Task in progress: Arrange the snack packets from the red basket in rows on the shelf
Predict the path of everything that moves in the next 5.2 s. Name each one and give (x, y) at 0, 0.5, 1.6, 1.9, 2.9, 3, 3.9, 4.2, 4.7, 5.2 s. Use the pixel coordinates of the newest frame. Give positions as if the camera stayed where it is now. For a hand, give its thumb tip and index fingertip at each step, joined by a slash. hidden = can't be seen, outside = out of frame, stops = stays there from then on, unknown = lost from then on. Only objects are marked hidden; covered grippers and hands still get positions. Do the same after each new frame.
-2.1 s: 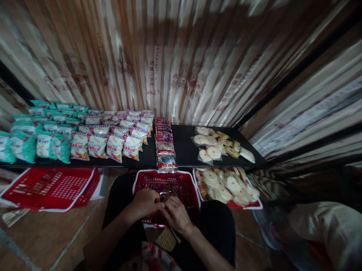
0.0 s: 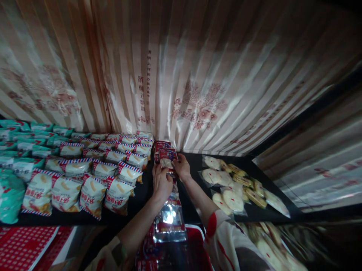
red and silver snack packet: (166, 158) (164, 153) (160, 150) (160, 152) (163, 189) stops
red and silver snack packet: hidden hidden hidden hidden hidden hidden outside outside outside (179, 217)
left hand: (166, 176)/(169, 169) (163, 168)/(166, 163) (163, 165)/(163, 157) (162, 165)/(162, 158) outside/(199, 267) outside outside outside outside (171, 222)/(169, 210)
right hand: (175, 160)/(177, 155) (170, 156)/(169, 154) unknown

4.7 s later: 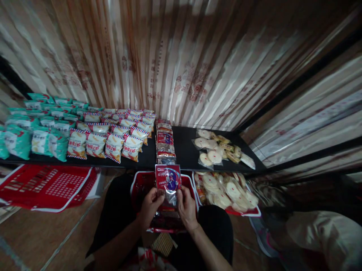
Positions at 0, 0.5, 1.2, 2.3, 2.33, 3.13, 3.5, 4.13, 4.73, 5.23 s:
red and silver snack packet: (168, 185) (175, 160) (168, 135) (164, 129) stops
red and silver snack packet: hidden hidden hidden hidden hidden hidden hidden (170, 201) (176, 189) (179, 170)
left hand: (166, 196)/(164, 195) (169, 162)/(168, 157) (165, 137)/(166, 135) (165, 139)/(164, 134) (165, 139)/(164, 135) (176, 162)/(178, 154) (173, 201)/(178, 198) (164, 199)/(166, 189) (168, 191)/(170, 195) (171, 170)/(173, 172)
right hand: (180, 192)/(176, 189) (184, 159)/(182, 161) (176, 132)/(175, 132) (160, 130)/(161, 125) (160, 130)/(161, 125) (178, 147)/(174, 143) (180, 188)/(176, 184) unknown

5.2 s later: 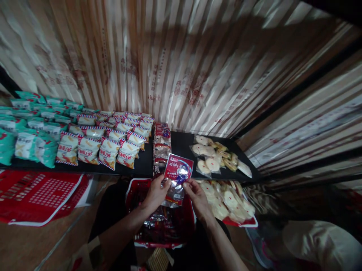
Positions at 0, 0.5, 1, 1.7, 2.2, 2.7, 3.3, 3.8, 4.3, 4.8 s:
red and silver snack packet: (176, 178) (170, 153) (165, 146) stops
left hand: (169, 180)/(170, 181) (163, 159)/(162, 149) (160, 152)/(161, 147) (160, 154)/(161, 148) (162, 155)/(161, 149) (155, 171)/(162, 168) (149, 220)/(149, 217) (145, 222)/(148, 219) (143, 218)/(135, 206) (152, 203)/(151, 202)
right hand: (185, 184)/(184, 183) (176, 150)/(177, 152) (171, 145)/(172, 146) (171, 145)/(173, 141) (159, 142)/(160, 137) (179, 152)/(178, 149) (152, 221)/(147, 205) (154, 221)/(148, 209) (160, 212)/(154, 210) (164, 202)/(161, 207)

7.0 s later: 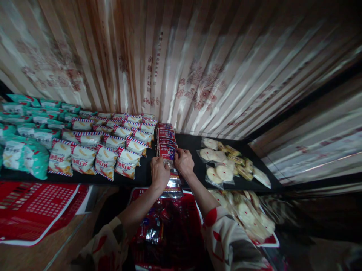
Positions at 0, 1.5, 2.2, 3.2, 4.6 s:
red and silver snack packet: (169, 160) (168, 155) (169, 164) (167, 171) (192, 170)
left hand: (165, 165)/(165, 160) (165, 168)/(162, 157) (153, 216)/(159, 214) (156, 183)/(156, 185) (157, 188)/(161, 185)
right hand: (177, 153)/(177, 150) (167, 153)/(169, 146) (168, 213)/(163, 210) (180, 182)/(179, 175) (198, 182)/(198, 182)

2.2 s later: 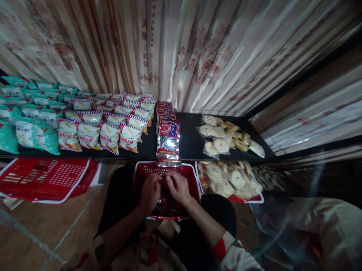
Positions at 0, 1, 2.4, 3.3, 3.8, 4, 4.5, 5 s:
red and silver snack packet: (169, 137) (167, 144) (190, 141) (187, 182) (174, 171) (172, 168) (173, 165) (171, 161)
left hand: (156, 180)/(161, 178) (157, 155)/(158, 156) (158, 158)/(162, 155) (159, 160)/(162, 160) (163, 169)/(162, 166) (159, 159)/(157, 160) (162, 145)/(160, 149) (161, 146)/(160, 148)
right hand: (168, 176)/(164, 175) (179, 152)/(178, 147) (196, 150)/(195, 151) (199, 181)/(195, 182) (185, 173)/(179, 173) (183, 171)/(178, 169) (183, 168)/(181, 164) (179, 161)/(180, 157)

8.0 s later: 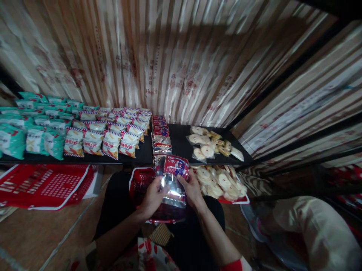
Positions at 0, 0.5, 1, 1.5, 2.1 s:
red and silver snack packet: (174, 181) (168, 148) (164, 147) (162, 146) (161, 147)
left hand: (168, 186)/(167, 180) (165, 164)/(161, 152) (163, 163)/(160, 153) (161, 164)/(160, 155) (161, 164)/(160, 158)
right hand: (177, 175)/(180, 171) (170, 144)/(175, 138) (166, 146)/(168, 140) (162, 146)/(163, 138) (160, 148)/(162, 139)

